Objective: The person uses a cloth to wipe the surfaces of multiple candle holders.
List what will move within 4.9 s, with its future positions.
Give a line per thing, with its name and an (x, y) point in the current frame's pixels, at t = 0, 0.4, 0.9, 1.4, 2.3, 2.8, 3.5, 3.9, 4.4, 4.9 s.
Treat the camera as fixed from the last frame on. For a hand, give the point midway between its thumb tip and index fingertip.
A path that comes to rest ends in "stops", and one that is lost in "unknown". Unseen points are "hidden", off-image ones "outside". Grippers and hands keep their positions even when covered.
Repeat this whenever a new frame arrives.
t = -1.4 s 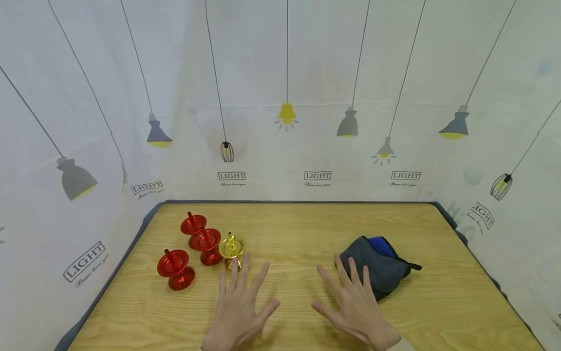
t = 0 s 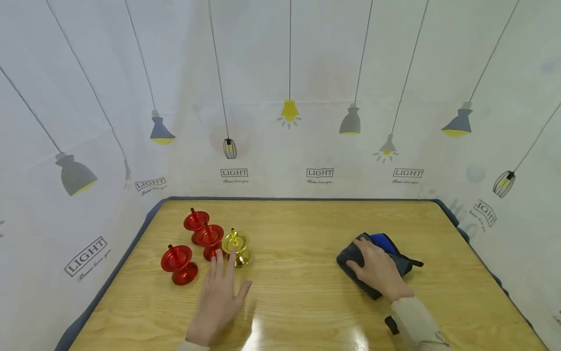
gold candle holder: (236, 247) (236, 247) (236, 247) (236, 246) (261, 248) (296, 258) (297, 271) stops
gray and blue cloth: (375, 261) (375, 261) (374, 262) (374, 261) (367, 269) (342, 270) (328, 277) stops
left hand: (245, 260) (246, 265) (237, 260) (242, 250) (268, 245) (300, 254) (307, 270) (304, 277) (309, 267) (307, 266)
right hand: (348, 247) (344, 249) (343, 253) (342, 254) (344, 251) (336, 242) (319, 252) (314, 255) (317, 250) (318, 249)

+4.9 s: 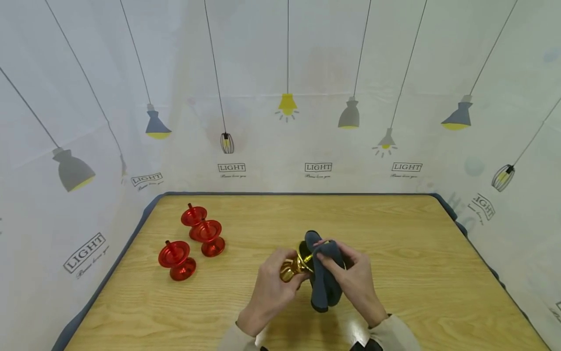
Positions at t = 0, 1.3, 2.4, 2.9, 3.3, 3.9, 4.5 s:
gold candle holder: (296, 266) (294, 278) (295, 273) (297, 283) (297, 281) (296, 277) (296, 282)
gray and blue cloth: (324, 272) (319, 277) (321, 277) (325, 283) stops
left hand: (305, 261) (300, 277) (304, 272) (307, 281) (310, 278) (303, 274) (305, 279)
right hand: (317, 244) (309, 252) (311, 250) stops

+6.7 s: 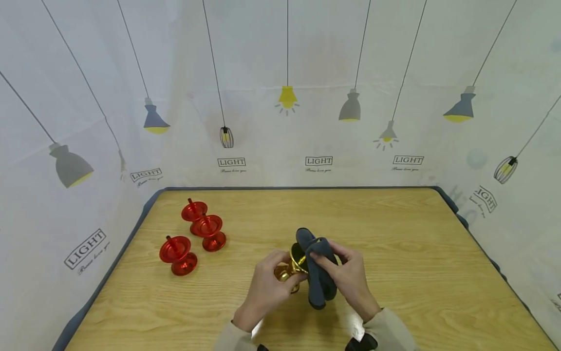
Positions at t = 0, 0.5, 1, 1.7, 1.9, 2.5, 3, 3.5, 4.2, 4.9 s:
right hand: (312, 243) (313, 244) (314, 241) (319, 243) (317, 246) (305, 256) stops

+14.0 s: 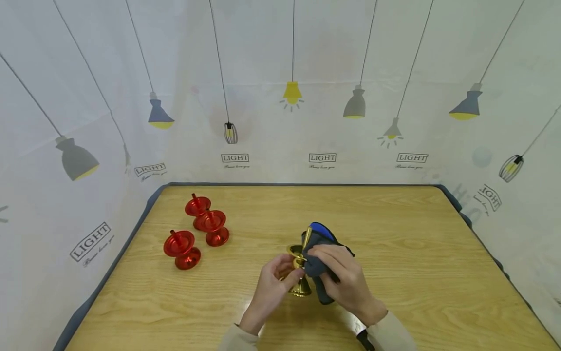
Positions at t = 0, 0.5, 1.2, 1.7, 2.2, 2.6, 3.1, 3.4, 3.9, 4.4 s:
gold candle holder: (299, 265) (300, 266) (299, 266) (301, 268) (300, 268) (297, 265) (295, 267) (291, 262) (293, 255) (296, 261)
gray and blue cloth: (323, 262) (321, 264) (323, 261) (324, 264) (325, 262) (320, 261) (319, 265) (329, 263) (311, 281) (315, 285)
right hand: (311, 254) (314, 251) (310, 254) (314, 255) (312, 255) (308, 256) (310, 258) (326, 247) (311, 252) (308, 255)

